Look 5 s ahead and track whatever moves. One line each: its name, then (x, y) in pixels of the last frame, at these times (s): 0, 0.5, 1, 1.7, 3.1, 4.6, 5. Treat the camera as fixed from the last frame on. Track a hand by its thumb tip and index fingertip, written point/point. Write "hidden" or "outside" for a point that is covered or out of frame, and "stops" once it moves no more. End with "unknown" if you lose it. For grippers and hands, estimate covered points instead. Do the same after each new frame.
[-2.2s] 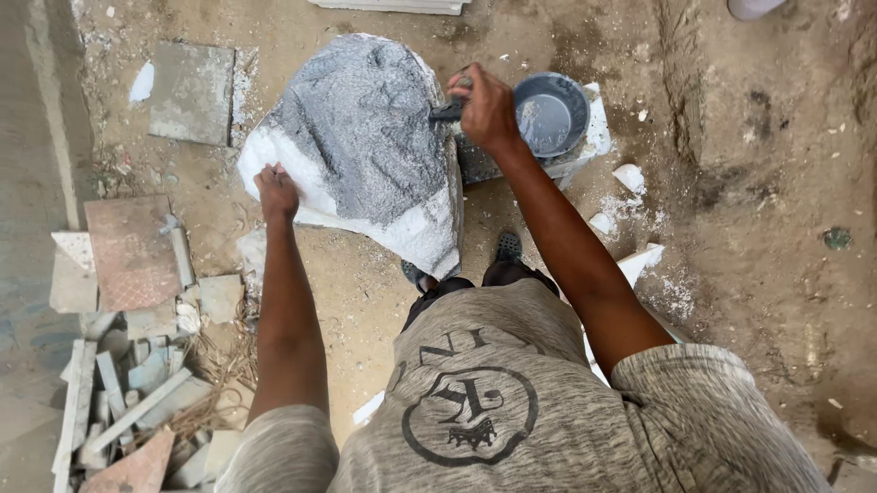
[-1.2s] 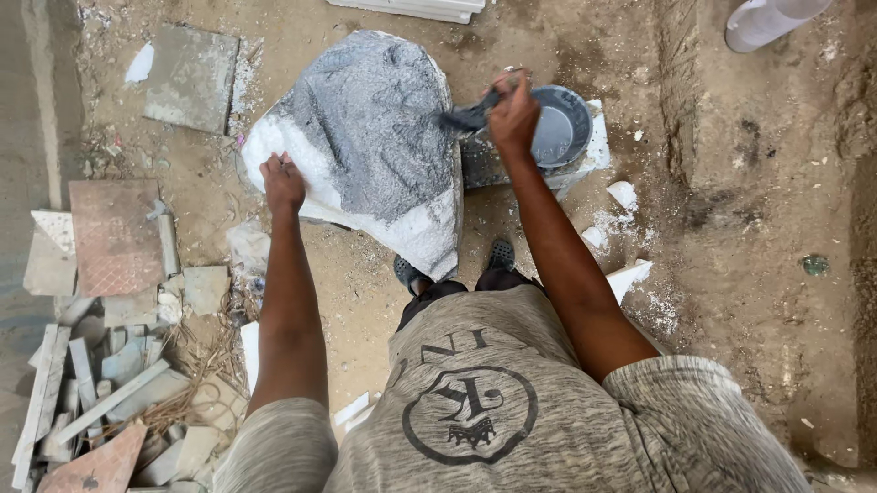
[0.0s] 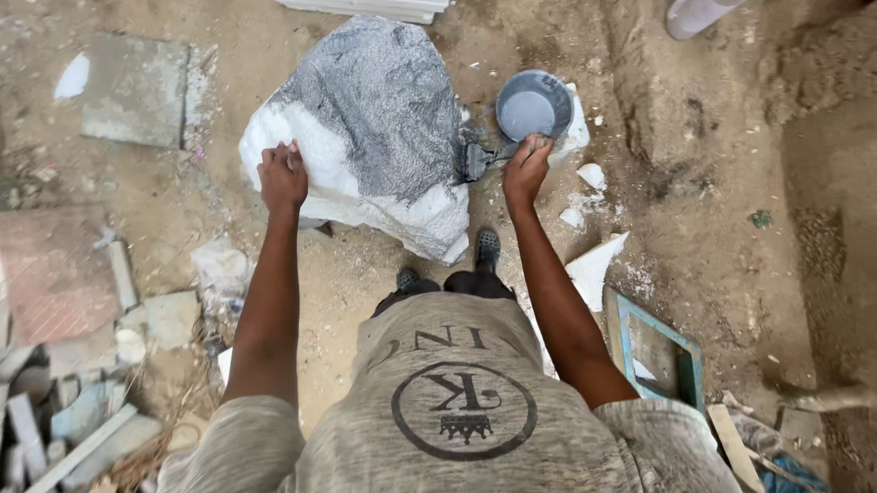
paintbrush coated in grey paint: (488, 157) (464, 208) (481, 206) (576, 255) (595, 139) (546, 96) (546, 107)
left hand: (296, 137)/(286, 135) (306, 148)/(297, 138) (306, 149)/(299, 132) (306, 138)/(286, 124) (304, 147)/(274, 135) (276, 148)/(265, 159) (282, 145)/(266, 154)
right hand: (544, 128)/(549, 126) (498, 203)/(505, 196) (519, 207)/(518, 202) (638, 269)/(623, 267) (644, 138)/(629, 134) (549, 91)/(535, 91) (554, 87)/(548, 87)

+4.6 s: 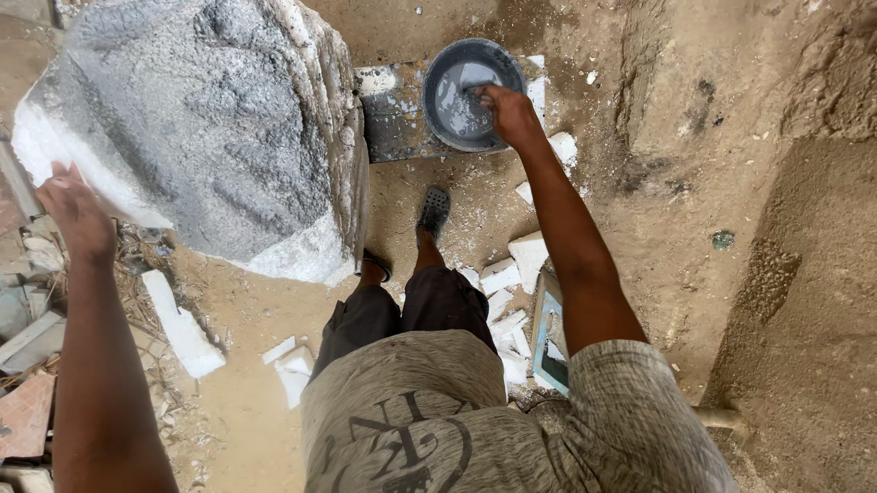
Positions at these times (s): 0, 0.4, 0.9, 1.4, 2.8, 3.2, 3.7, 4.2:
paintbrush coated in grey paint: (478, 93) (480, 104) (525, 137) (525, 131) (354, 252) (332, 267) (295, 278) (284, 294)
left hand: (55, 157)/(61, 154) (58, 157)/(57, 150) (59, 154)/(66, 145) (69, 148)/(69, 131) (93, 177)/(94, 136) (103, 179)/(97, 135) (126, 197)/(107, 143) (138, 199)/(125, 145)
right hand: (483, 88)/(465, 82) (493, 80)/(488, 73) (579, 139)/(563, 133) (592, 163)/(572, 146) (410, 281)/(406, 262) (384, 307)/(378, 286) (350, 327)/(355, 308) (331, 345)/(333, 324)

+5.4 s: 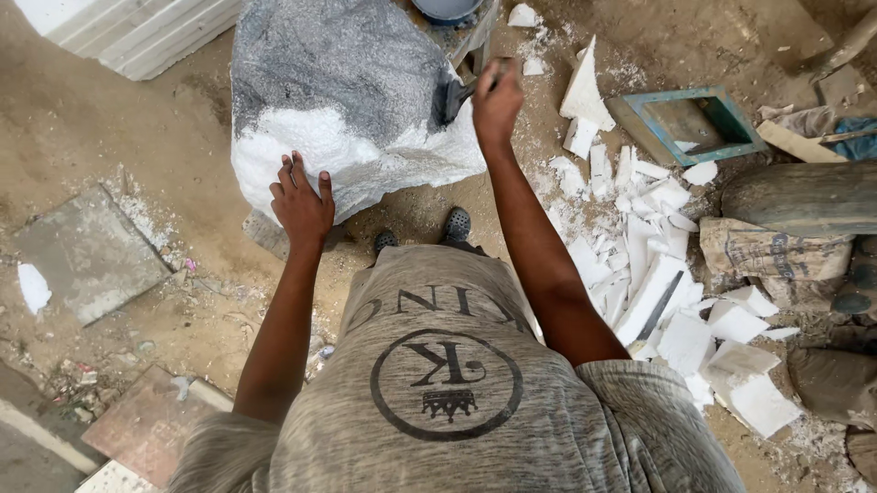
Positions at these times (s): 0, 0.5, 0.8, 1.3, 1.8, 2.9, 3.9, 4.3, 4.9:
paintbrush coated in grey paint: (463, 93) (462, 92) (465, 96) (458, 113) (476, 116) (496, 84) (465, 53) (475, 65) (482, 80)
left hand: (323, 173)/(294, 154) (315, 170)/(289, 156) (313, 170)/(287, 156) (316, 175)/(291, 155) (320, 175)/(298, 152) (320, 177)/(297, 152) (302, 168)/(276, 159) (299, 160)/(275, 158) (302, 156)/(272, 154)
right hand: (502, 50)/(496, 53) (496, 51)/(494, 54) (491, 65)/(485, 69) (482, 80)/(481, 81) (519, 83)/(516, 84) (536, 49)/(535, 51) outside outside/(507, 3) (524, 31)/(517, 34)

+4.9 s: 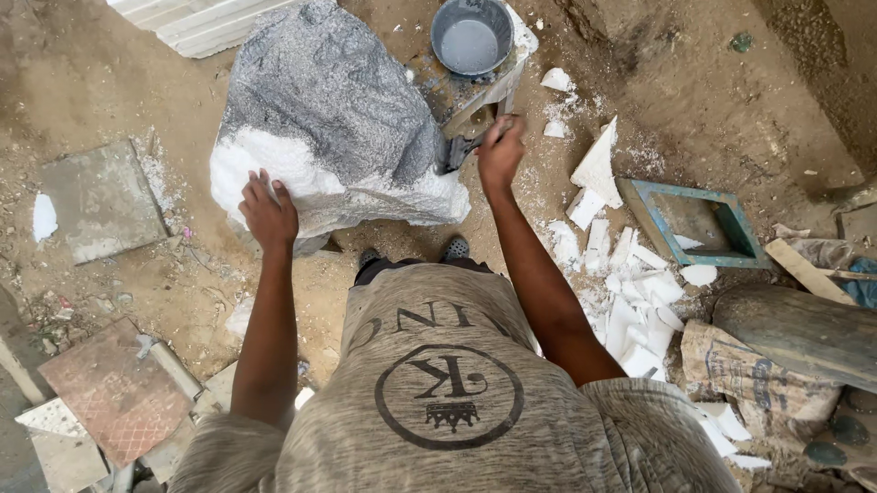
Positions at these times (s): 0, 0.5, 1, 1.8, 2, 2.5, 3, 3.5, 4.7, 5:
paintbrush coated in grey paint: (465, 147) (466, 170) (465, 175) (458, 179) (460, 170) (481, 153) (464, 162) (530, 186) (543, 194) (582, 169)
left hand: (276, 176)/(253, 166) (284, 184)/(267, 168) (281, 190)/(278, 168) (256, 168)/(205, 147) (256, 169)/(206, 148) (257, 168)/(208, 151) (244, 162)/(197, 156) (242, 162)/(197, 179) (245, 241)/(228, 246) (280, 255)/(261, 255)
right hand: (511, 112)/(507, 112) (506, 146)/(505, 145) (504, 167)/(502, 167) (515, 159)/(517, 156) (517, 145)/(514, 143) (519, 129)/(532, 125) (509, 128)/(512, 126) (584, 205)/(571, 199) (602, 206)/(593, 203) (647, 177)/(638, 174)

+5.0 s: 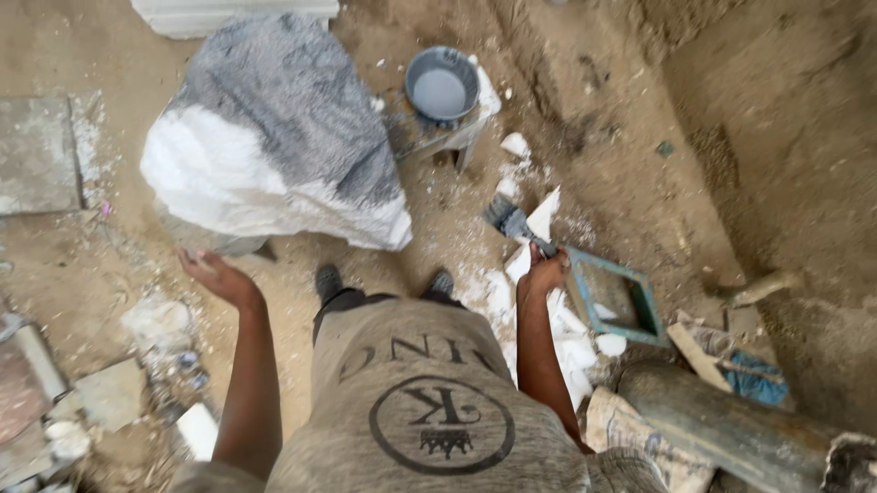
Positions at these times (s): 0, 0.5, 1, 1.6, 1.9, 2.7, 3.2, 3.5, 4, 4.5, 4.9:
paintbrush coated in grey paint: (517, 226) (519, 204) (490, 175) (492, 102) (471, 73) (441, 81) (456, 77) (480, 89) (493, 90) (372, 45) (223, 58)
left hand: (197, 247)/(175, 244) (310, 314)/(315, 326) (275, 264)/(281, 266) (319, 320)/(324, 328) (345, 281)/(333, 293) (437, 365)/(433, 394) (412, 327)/(407, 344) (428, 308)/(421, 311) (406, 314)/(406, 319) (325, 289)/(319, 288) (215, 226)/(197, 220)
right hand: (569, 244)/(563, 240) (572, 214)/(563, 212) (546, 176)/(537, 175) (538, 98)/(529, 99) (485, 51)/(481, 52) (436, 83)/(431, 75) (474, 39)/(465, 52) (509, 64)/(489, 79) (526, 71)/(503, 85) outside/(406, 6) outside/(225, 6)

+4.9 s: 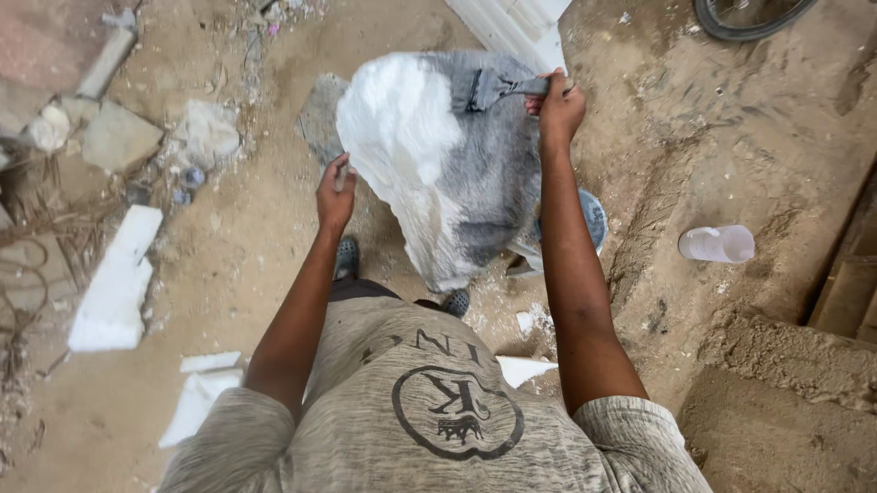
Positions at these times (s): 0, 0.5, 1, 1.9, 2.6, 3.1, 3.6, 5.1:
paintbrush coated in grey paint: (497, 88) (478, 110) (496, 132) (461, 124) (476, 65) (465, 48) (462, 40) (439, 43)
left hand: (358, 160)/(351, 142) (355, 152)/(352, 132) (301, 212)/(298, 201) (252, 143)/(258, 148) (203, 164)/(209, 170) (196, 153)/(204, 158) (188, 165)/(194, 173) (183, 162)/(192, 168)
right hand: (563, 51)/(538, 67) (535, 63)/(523, 79) (531, 118)/(525, 124) (498, 114)/(493, 122) (512, 31)/(509, 51) outside/(506, 17) outside/(486, 7) (446, 17)/(449, 17)

